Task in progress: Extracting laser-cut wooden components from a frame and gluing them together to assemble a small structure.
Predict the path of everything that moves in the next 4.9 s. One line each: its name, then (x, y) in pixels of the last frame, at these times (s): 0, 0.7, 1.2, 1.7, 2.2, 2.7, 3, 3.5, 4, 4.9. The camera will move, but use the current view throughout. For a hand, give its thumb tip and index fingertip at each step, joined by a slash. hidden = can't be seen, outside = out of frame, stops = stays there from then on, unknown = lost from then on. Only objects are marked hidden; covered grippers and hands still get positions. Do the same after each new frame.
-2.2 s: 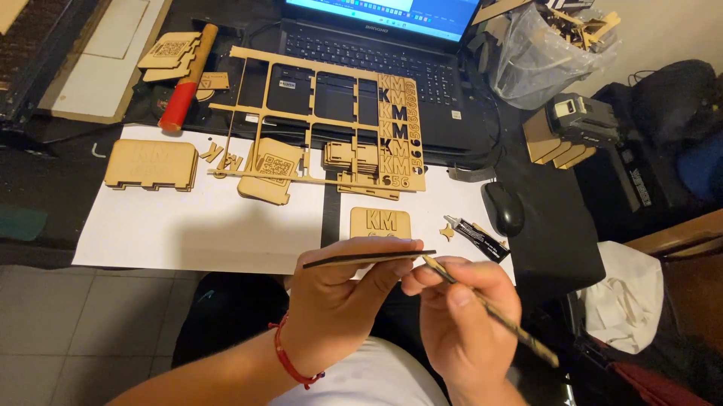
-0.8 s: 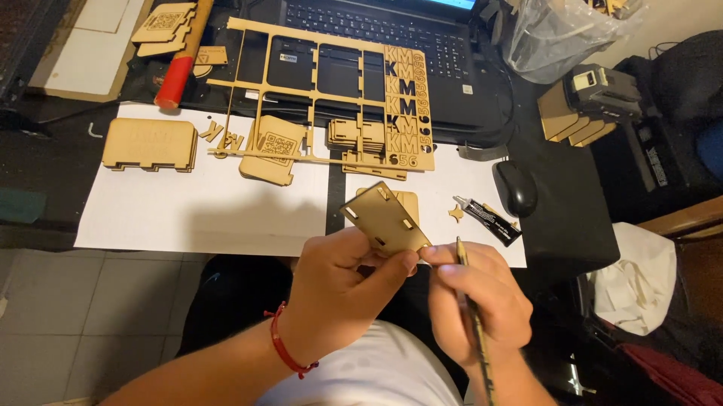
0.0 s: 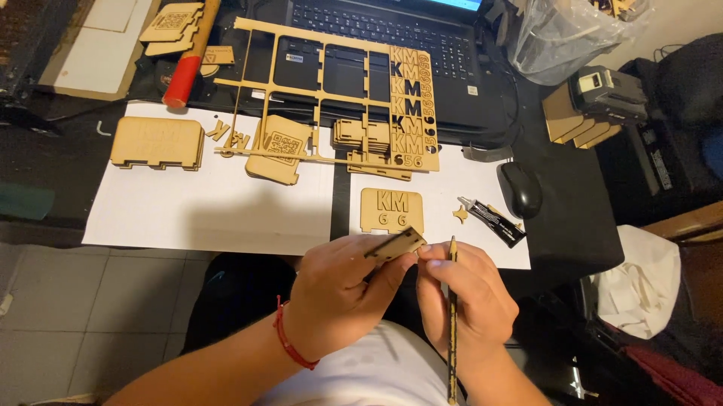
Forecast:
slotted wooden base plate: (395, 245) (382, 274) (405, 262) (399, 185) (403, 167) (401, 162) (402, 161) (406, 159) stops
black pencil: (453, 320) (460, 297) (522, 282) (525, 235) (554, 240) (578, 244) (601, 234) (606, 198) (522, 149) hidden
left hand: (409, 259)/(411, 242) (362, 292)/(358, 294) (353, 278)/(359, 267) (357, 204)/(356, 212) (360, 186)/(355, 194) (359, 178)/(350, 191) (360, 183)/(363, 178) (367, 190)/(368, 175) (375, 191)/(366, 187) (392, 156)/(391, 164)
right hand: (425, 262)/(433, 267) (417, 289)/(429, 271) (439, 275)/(443, 275) (430, 252)/(434, 242) (434, 259)/(437, 252) (441, 263)/(440, 251) (474, 255)/(469, 236) (527, 247)/(544, 273) (497, 195)/(503, 198) (417, 170)/(418, 159)

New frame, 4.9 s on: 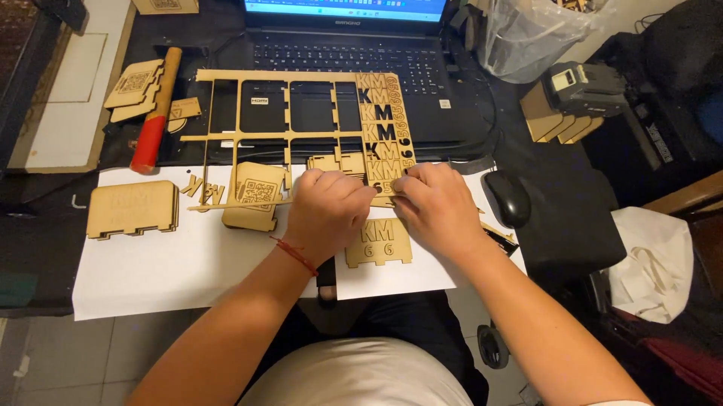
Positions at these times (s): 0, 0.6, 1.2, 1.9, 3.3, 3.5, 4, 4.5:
right hand: (397, 198)/(397, 188) (399, 195)/(400, 190) (398, 195)/(399, 190) (398, 194)/(401, 194) (414, 185)/(406, 193) (412, 184)/(401, 193) (411, 187)/(405, 192) (406, 188)/(395, 196)

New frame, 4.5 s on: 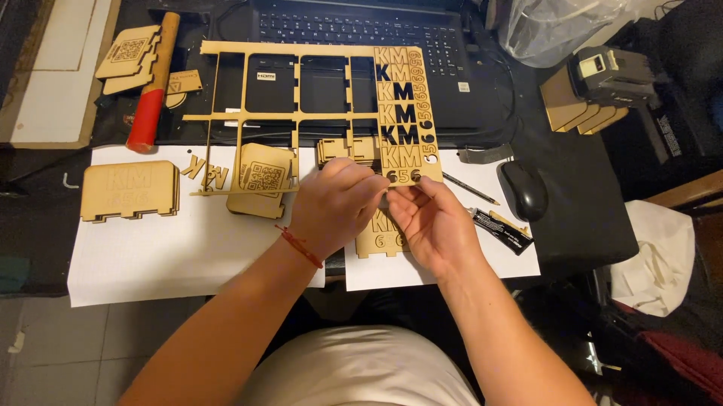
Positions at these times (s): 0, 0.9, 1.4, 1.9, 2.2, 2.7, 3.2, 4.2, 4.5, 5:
left hand: (379, 188)/(384, 187) (378, 183)/(384, 189) (377, 184)/(380, 186) (375, 186)/(380, 188) (382, 193)/(393, 188) (387, 195)/(401, 184) (386, 192)/(398, 184) (380, 196)/(395, 189) (380, 199)/(390, 192) (385, 193)/(395, 183)
right hand: (425, 178)/(412, 186) (430, 192)/(428, 190) (452, 194)/(454, 184) (421, 186)/(413, 187) (415, 179)/(412, 180) (414, 181)/(418, 190) (412, 179)/(418, 187) (428, 172)/(420, 182) (430, 174)/(421, 183) (412, 186)/(413, 185)

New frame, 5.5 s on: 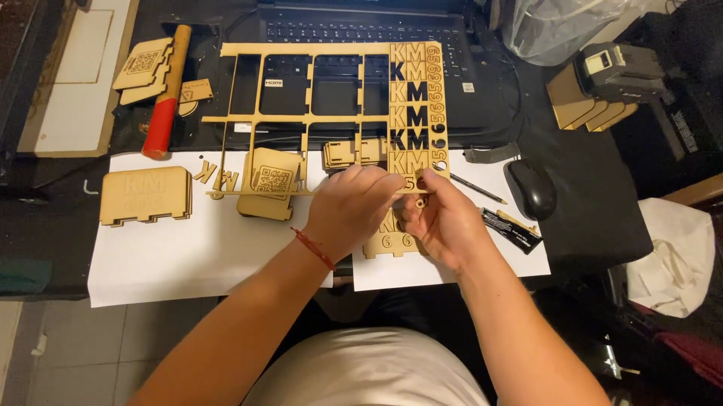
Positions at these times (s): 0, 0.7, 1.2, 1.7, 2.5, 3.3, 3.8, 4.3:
small wooden digits 6 and 5: (419, 203) (411, 204) (449, 256) (365, 242) (200, 214) (217, 202) stops
small wooden letter M: hidden hidden hidden hidden (412, 74) (412, 74) (412, 74) (419, 52)
left hand: (392, 193)/(401, 184) (391, 194)/(398, 189) (383, 198)/(392, 196) (354, 226)/(377, 206) (101, 213)/(158, 184) (87, 203)/(125, 148) (320, 201)/(321, 174) (237, 130)/(228, 110)
right hand: (425, 168)/(414, 182) (417, 183)/(408, 192) (454, 239)/(443, 243) (432, 244)/(409, 234) (388, 296)/(367, 282) (408, 314)/(388, 306) (454, 265)/(438, 249) (444, 195)/(435, 191)

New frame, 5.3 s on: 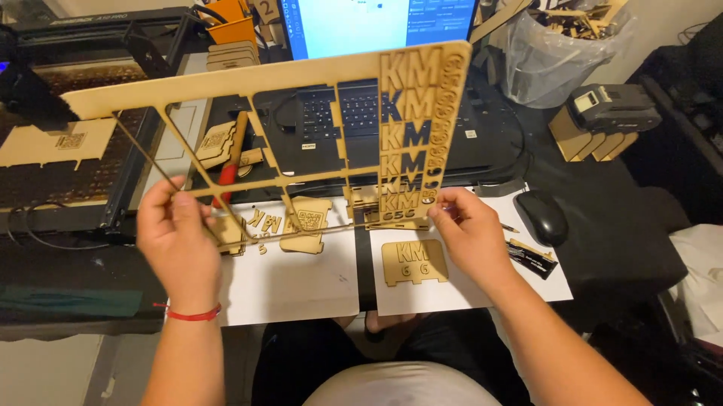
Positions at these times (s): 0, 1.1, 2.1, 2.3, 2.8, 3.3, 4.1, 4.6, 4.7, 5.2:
laser-cut wooden frame sheet with letters: (307, 175) (246, 212) (229, 192) (209, 199) (144, 227) (69, 263) (61, 249) (45, 251) (48, 248) (60, 242)
small wooden letter M: (425, 68) hidden (366, 260) (346, 261) (296, 255) (230, 252) (248, 230) (268, 230) (248, 235) hidden
left hand: (181, 195)/(177, 178) (87, 254)/(92, 250) (333, 266)/(327, 234) (312, 266)/(309, 234) (253, 266)/(246, 240) (187, 273)/(169, 249) (185, 259)/(172, 237) (172, 262)/(164, 247) (172, 260)/(164, 244) (179, 259)/(165, 237)
right hand: (436, 211)/(433, 202) (444, 241)/(406, 203) (370, 255)/(368, 234) (348, 260)/(348, 237) (299, 253)/(304, 227) (250, 253)/(241, 230) (255, 233)/(254, 229) (268, 237)/(262, 227) (252, 234)/(248, 223) (234, 228)/(239, 238)

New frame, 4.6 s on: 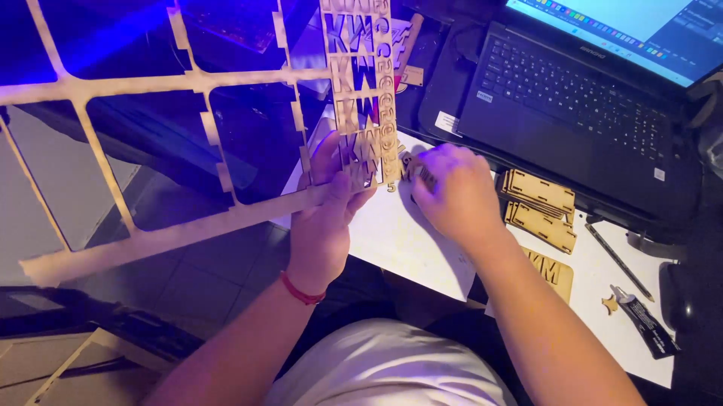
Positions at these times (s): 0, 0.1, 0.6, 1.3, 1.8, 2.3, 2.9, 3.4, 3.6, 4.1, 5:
laser-cut wooden frame sheet with letters: (206, 81) (210, 79) (217, 77) (227, 82) (239, 75) (232, 80) (239, 81) (239, 76) (246, 82) (251, 80) (255, 82)
left hand: (344, 167)/(335, 145) (344, 166)/(337, 141) (347, 166)/(337, 132) (357, 168)/(346, 139) (358, 167)/(347, 135) (355, 174)/(347, 138) (359, 174)/(353, 142) (361, 175)/(354, 144) (361, 175)/(354, 145) (362, 173)/(355, 142) (363, 174)/(357, 148)
right hand: (418, 180)/(416, 166) (416, 173)/(414, 157) (405, 158)/(403, 171) (400, 179)/(412, 177) (420, 161)/(414, 165) (419, 161)/(410, 178) (418, 152)/(407, 163) (419, 143)/(410, 155) (414, 146)/(408, 160) (404, 152)/(403, 154) (410, 144)/(406, 151)

